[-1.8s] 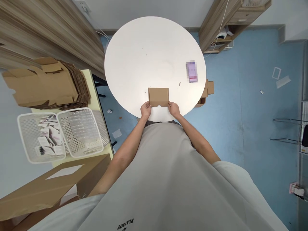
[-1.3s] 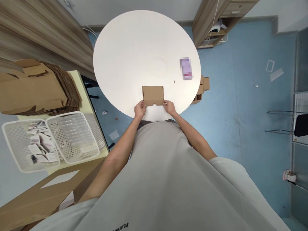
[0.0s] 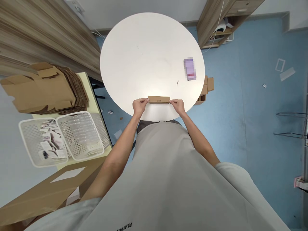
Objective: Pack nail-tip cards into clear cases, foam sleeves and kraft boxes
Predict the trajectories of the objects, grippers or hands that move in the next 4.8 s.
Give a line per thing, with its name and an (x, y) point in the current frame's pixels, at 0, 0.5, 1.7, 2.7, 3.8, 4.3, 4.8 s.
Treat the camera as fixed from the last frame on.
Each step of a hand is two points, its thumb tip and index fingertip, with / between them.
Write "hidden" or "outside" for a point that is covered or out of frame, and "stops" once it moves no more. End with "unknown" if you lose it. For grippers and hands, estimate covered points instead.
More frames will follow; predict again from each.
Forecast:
small folded kraft box: (159, 99) (158, 100) (186, 117) (223, 97) (205, 85) (206, 84) (210, 82)
left hand: (149, 99)/(148, 100) (148, 99)/(145, 99) (176, 119)/(177, 120) (219, 92)/(220, 92) (205, 77)/(205, 78) (206, 77)/(205, 78) (213, 92)/(214, 90)
right hand: (170, 100)/(169, 104) (169, 101)/(168, 103) (199, 123)/(196, 124) (224, 106)/(221, 108) (202, 91)/(201, 93) (204, 90)/(203, 92) (211, 90)/(209, 92)

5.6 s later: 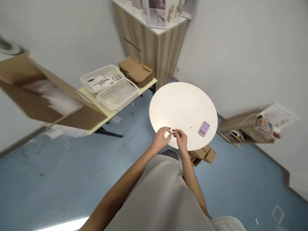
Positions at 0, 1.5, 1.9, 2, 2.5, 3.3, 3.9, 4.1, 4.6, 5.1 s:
clear hinged plastic case: hidden hidden (117, 97) (119, 95) (148, 110) (158, 125) (153, 126) (152, 124) (153, 120) (154, 112)
left hand: (170, 134)/(171, 135) (116, 102)/(109, 105) (115, 92)/(116, 96) (118, 92)/(119, 96) (144, 112)/(146, 112) (158, 125)/(157, 121) (154, 127)/(154, 122) (152, 126)/(153, 120) (153, 121)/(154, 116) (149, 124)/(151, 111)
right hand: (175, 131)/(173, 131) (127, 91)/(126, 92) (120, 93)/(121, 92) (120, 95)/(121, 94) (152, 112)/(152, 114) (158, 130)/(160, 125) (152, 132)/(154, 127) (152, 130)/(153, 125) (157, 124)/(154, 119) (165, 103)/(160, 111)

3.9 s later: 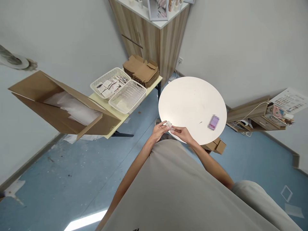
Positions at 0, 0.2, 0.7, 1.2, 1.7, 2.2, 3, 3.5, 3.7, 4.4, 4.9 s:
clear hinged plastic case: (169, 126) (168, 124) (169, 120) (170, 113) (165, 113) (167, 107) stops
card of red nail tips: (115, 91) (115, 91) (115, 91) (115, 91) (115, 91) (115, 91) (115, 91) (115, 91) (115, 91) (113, 92) (137, 93)
left hand: (169, 127)/(168, 121) (168, 125)/(167, 120) (169, 122)/(168, 116) (166, 124)/(166, 112) (163, 125)/(162, 111) (155, 114)/(152, 105) (139, 97)/(138, 92) (122, 96)/(120, 94) (119, 98)/(116, 96) (119, 100)/(115, 99) (137, 100)/(139, 102)
right hand: (170, 132)/(170, 127) (170, 130)/(168, 124) (174, 123)/(169, 119) (180, 103)/(175, 111) (170, 110)/(170, 117) (171, 107)/(171, 111) (172, 107)/(172, 109) (129, 82)/(130, 82) (115, 86)/(115, 86) (115, 91)/(115, 90) (137, 92)/(142, 96)

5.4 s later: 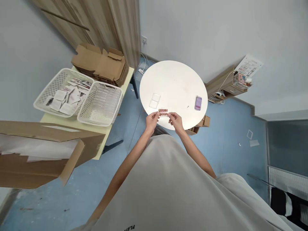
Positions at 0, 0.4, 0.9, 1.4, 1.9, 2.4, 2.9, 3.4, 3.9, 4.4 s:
card of red nail tips: (163, 113) (175, 110) (190, 105) (189, 104) (185, 104) (173, 98) (163, 94) (162, 94) (156, 104) (153, 106)
left hand: (160, 111)/(160, 114) (173, 109)/(171, 111) (189, 103)/(186, 106) (189, 103)/(185, 106) (183, 102)/(181, 106) (172, 97)/(171, 101) (161, 94)/(160, 93) (160, 95)/(160, 94) (152, 104)/(151, 102) (149, 107)/(149, 101)
right hand: (167, 113)/(168, 115) (179, 111)/(179, 113) (193, 106)/(192, 107) (196, 103)/(195, 102) (192, 104)/(190, 103) (169, 101)/(171, 101) (168, 95)/(165, 100) (162, 95)/(163, 96) (158, 102)/(158, 105) (155, 106)/(155, 108)

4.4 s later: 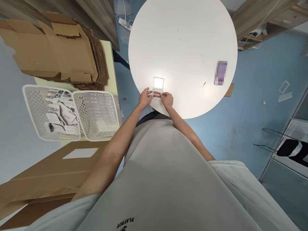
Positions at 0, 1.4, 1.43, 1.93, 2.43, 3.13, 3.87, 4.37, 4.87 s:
clear hinged plastic case: (158, 89) (161, 95) stops
white foam sleeve: hidden hidden hidden hidden hidden hidden (51, 218) (48, 218) outside
left hand: (153, 96)/(150, 87) (158, 99)/(157, 99) (158, 99)/(157, 100) (157, 99)/(156, 100) (154, 102)/(154, 102) (98, 173)/(97, 160) (88, 209)/(83, 195) (83, 211)/(79, 196) (72, 215)/(71, 195)
right hand: (160, 94)/(161, 94) (167, 99)/(166, 101) (167, 99)/(166, 101) (166, 99)/(167, 102) (169, 99)/(168, 101) (108, 138)/(98, 130) (88, 182)/(89, 177) (69, 213)/(78, 199) outside

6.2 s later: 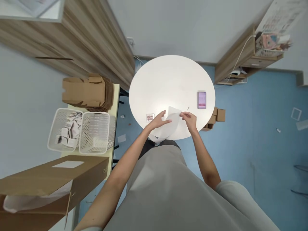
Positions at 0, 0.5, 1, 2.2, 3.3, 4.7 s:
white foam sleeve: (166, 126) (174, 106) (173, 107) (172, 110) (163, 99) (166, 110)
left hand: (172, 121)/(167, 111) (168, 122)/(162, 117) (169, 118)/(165, 116) (166, 120)/(168, 121) (160, 114)/(160, 111) (149, 124)/(152, 117)
right hand: (181, 114)/(181, 114) (177, 80)/(178, 83) (177, 102)/(177, 102) (178, 116)/(175, 118) (170, 104)/(168, 108) (175, 119)/(177, 118)

